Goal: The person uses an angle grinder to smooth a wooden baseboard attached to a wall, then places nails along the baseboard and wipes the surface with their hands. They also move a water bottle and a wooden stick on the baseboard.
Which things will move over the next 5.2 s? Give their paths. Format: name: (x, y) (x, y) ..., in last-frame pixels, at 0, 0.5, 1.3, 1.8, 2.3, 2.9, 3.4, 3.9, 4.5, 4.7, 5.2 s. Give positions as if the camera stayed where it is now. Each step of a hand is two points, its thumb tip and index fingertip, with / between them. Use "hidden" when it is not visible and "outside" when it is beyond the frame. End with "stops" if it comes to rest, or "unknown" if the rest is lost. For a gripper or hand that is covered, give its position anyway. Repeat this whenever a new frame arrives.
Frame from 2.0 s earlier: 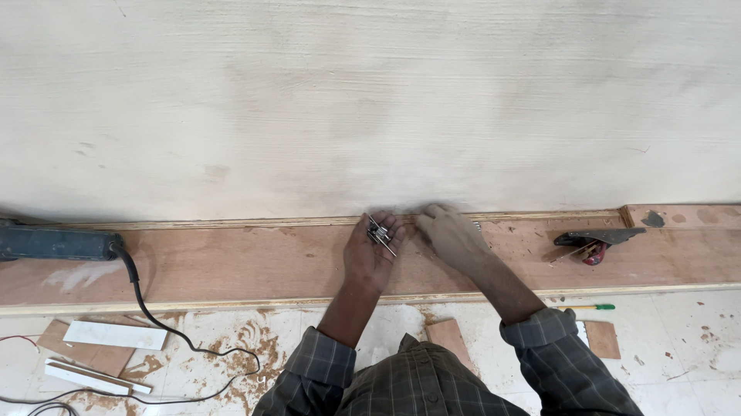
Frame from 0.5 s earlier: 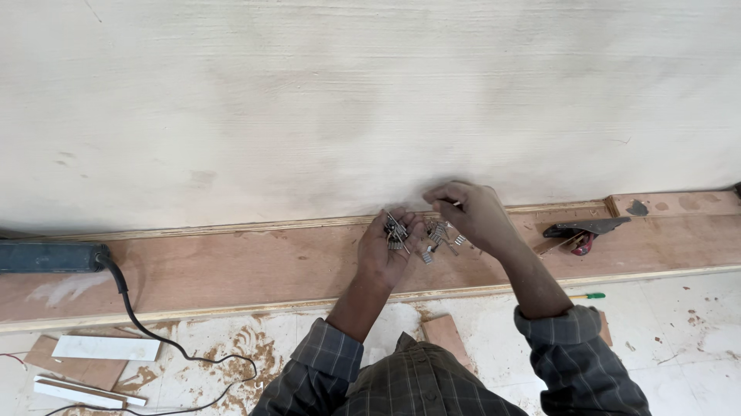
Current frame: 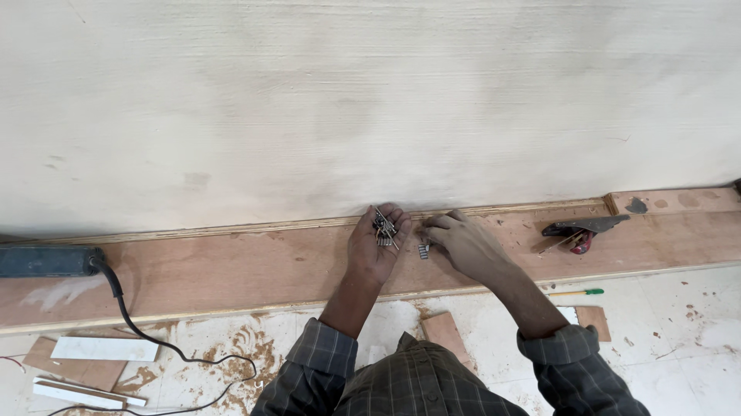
bunch of nails and metal fasteners: (384, 230) (386, 233) (388, 235) (388, 237) (391, 238) (398, 239) (399, 238) (403, 242) (400, 239) (400, 239) (405, 244)
left hand: (369, 207)/(387, 210) (371, 211)/(391, 214) (373, 213)/(394, 216) (373, 214)/(390, 216) (376, 216)/(395, 219) (383, 217)/(404, 219) (384, 215)/(404, 218) (390, 218)/(410, 222) (389, 214)/(403, 216) (392, 212)/(405, 217) (405, 218)/(412, 216)
right hand: (433, 250)/(422, 231) (436, 238)/(432, 225) (437, 234)/(437, 230) (421, 212)/(425, 198) (445, 238)/(439, 230) (425, 215)/(420, 208) (456, 255)/(462, 241) (455, 240)/(461, 238) (457, 246)/(462, 241) (464, 242)/(472, 237) (464, 234)/(472, 229)

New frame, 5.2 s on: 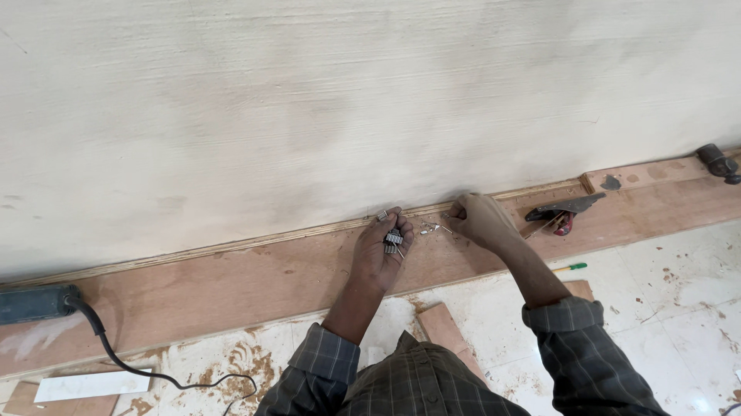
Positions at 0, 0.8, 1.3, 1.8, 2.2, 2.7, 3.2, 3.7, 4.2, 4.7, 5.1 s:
bunch of nails and metal fasteners: (394, 240) (382, 236) (386, 239) (394, 230) (379, 230) (376, 229) (380, 228) (375, 240) (390, 230) (410, 240) (423, 242)
left hand: (391, 215)/(397, 212) (373, 213)/(385, 212) (377, 217)/(391, 216) (380, 208)/(399, 209) (364, 208)/(382, 209) (362, 205)/(380, 206) (366, 204)/(379, 209) (372, 212)/(376, 212) (372, 206)/(392, 209) (412, 215)/(416, 211) (422, 218)/(428, 218)
right hand: (449, 224)/(457, 218) (453, 235)/(459, 227) (453, 228)/(459, 225) (420, 210)/(422, 206) (438, 221)/(440, 220) (439, 223)/(441, 219) (408, 213)/(411, 214) (415, 239)/(418, 232) (402, 215)/(409, 211) (459, 240)/(460, 237) (460, 222)/(466, 220)

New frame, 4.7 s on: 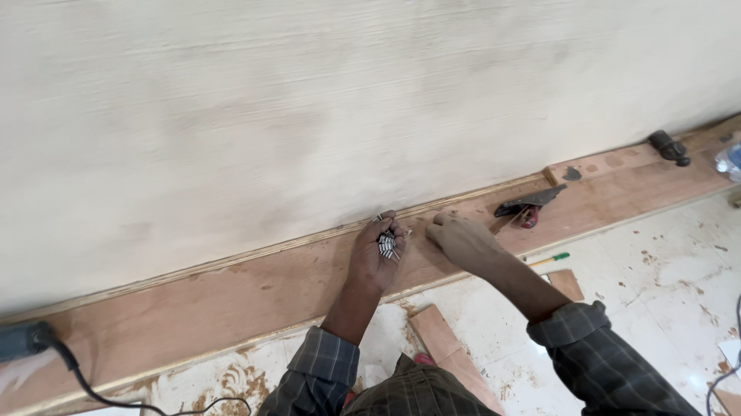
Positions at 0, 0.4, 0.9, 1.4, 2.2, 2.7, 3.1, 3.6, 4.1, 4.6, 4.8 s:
bunch of nails and metal fasteners: (387, 244) (400, 245) (371, 241) (384, 234) (333, 251) (325, 253) (319, 252) (322, 253) (328, 251) (337, 249) (343, 242)
left hand: (387, 219)/(391, 215) (397, 222)/(403, 221) (369, 220)/(377, 210) (370, 208)/(391, 215) (313, 231)/(333, 227) (303, 234)/(325, 228) (297, 234)/(318, 228) (300, 236)/(323, 231) (305, 234)/(327, 228) (317, 226)/(338, 225) (322, 224)/(344, 220)
right hand: (435, 240)/(436, 237) (433, 223)/(440, 221) (476, 206)/(475, 202) (457, 214)/(458, 210) (384, 213)/(396, 214) (354, 235)/(357, 230) (365, 230)/(361, 221) (372, 243)/(373, 235) (370, 222)/(372, 219) (369, 232)/(374, 229) (378, 200)/(375, 197)

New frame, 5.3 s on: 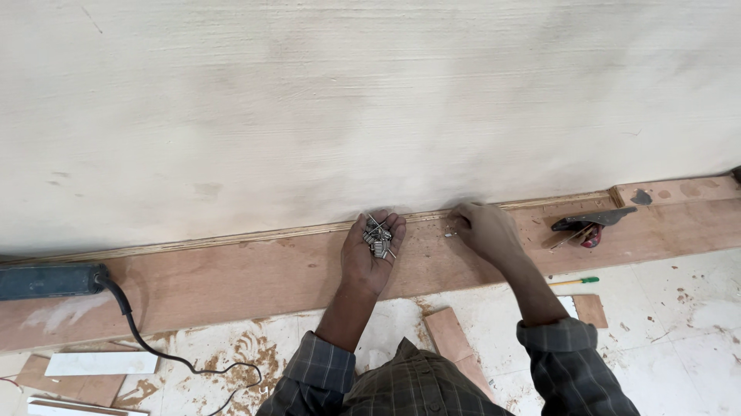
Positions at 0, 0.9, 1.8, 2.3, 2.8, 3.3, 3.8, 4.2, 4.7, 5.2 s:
bunch of nails and metal fasteners: (377, 238) (386, 241) (442, 246) (444, 252) (442, 264) (404, 284) outside outside outside outside
metal hand plane with red handle: (592, 223) (592, 223) (592, 223) (602, 223) (578, 229) (545, 229) (271, 364) outside outside outside
left hand: (360, 215)/(383, 215) (369, 216)/(392, 217) (432, 220)/(455, 226) (430, 229)/(453, 230) (422, 243)/(447, 242) (384, 260)/(409, 259) outside/(204, 391) outside outside outside
right hand: (460, 223)/(458, 215) (426, 232)/(429, 226) (629, 228)/(617, 205) (586, 235)/(603, 244) (587, 241)/(587, 234) (540, 239)/(555, 219) (266, 345)/(261, 348) outside outside outside

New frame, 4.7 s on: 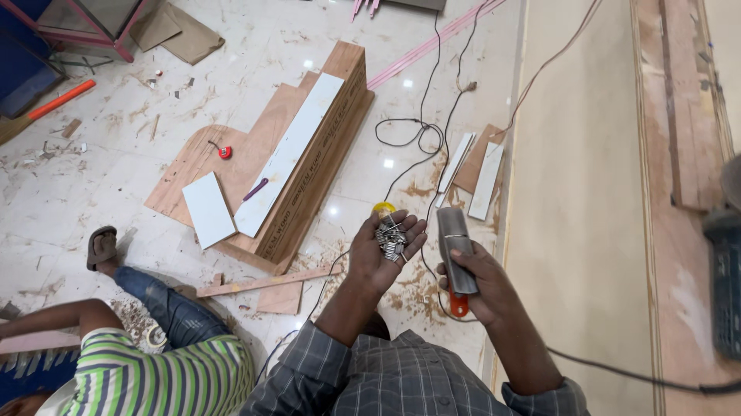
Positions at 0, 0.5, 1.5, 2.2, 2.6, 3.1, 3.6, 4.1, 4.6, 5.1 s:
bunch of nails and metal fasteners: (390, 237) (342, 114) outside outside outside outside outside outside stops
metal hand plane with red handle: (457, 254) (424, 141) outside outside outside outside outside outside stops
left hand: (373, 213)/(402, 215) (329, 94)/(348, 94) outside outside outside outside outside outside outside outside
right hand: (457, 251)/(450, 241) (424, 134)/(426, 135) outside outside outside outside outside outside outside outside

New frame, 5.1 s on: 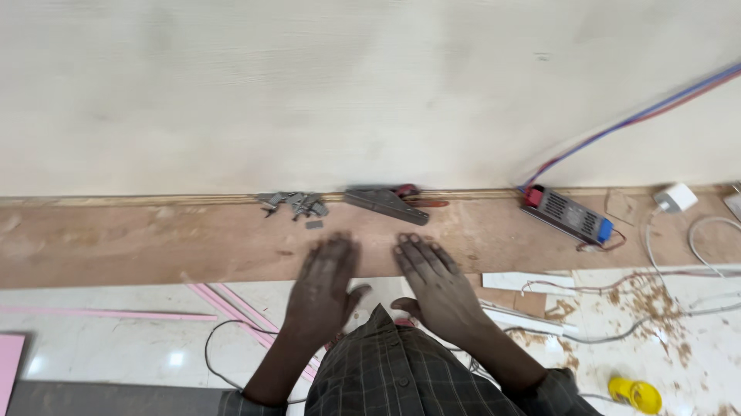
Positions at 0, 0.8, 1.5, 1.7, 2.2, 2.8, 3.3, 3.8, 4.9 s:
left hand: (369, 284)/(349, 236) (460, 312)/(460, 254) (277, 289)/(235, 246) (208, 286)/(159, 246) (83, 272)/(31, 239) (68, 249)/(1, 229) (303, 323)/(278, 258) (462, 322)/(456, 257) (567, 288)/(575, 266)
right hand: (390, 304)/(401, 246) (460, 303)/(484, 257) (309, 310)/(301, 249) (251, 308)/(244, 244) (178, 309)/(169, 241) (180, 300)/(173, 239) (306, 309)/(309, 254) (468, 287)/(496, 243) (596, 266)/(592, 244)

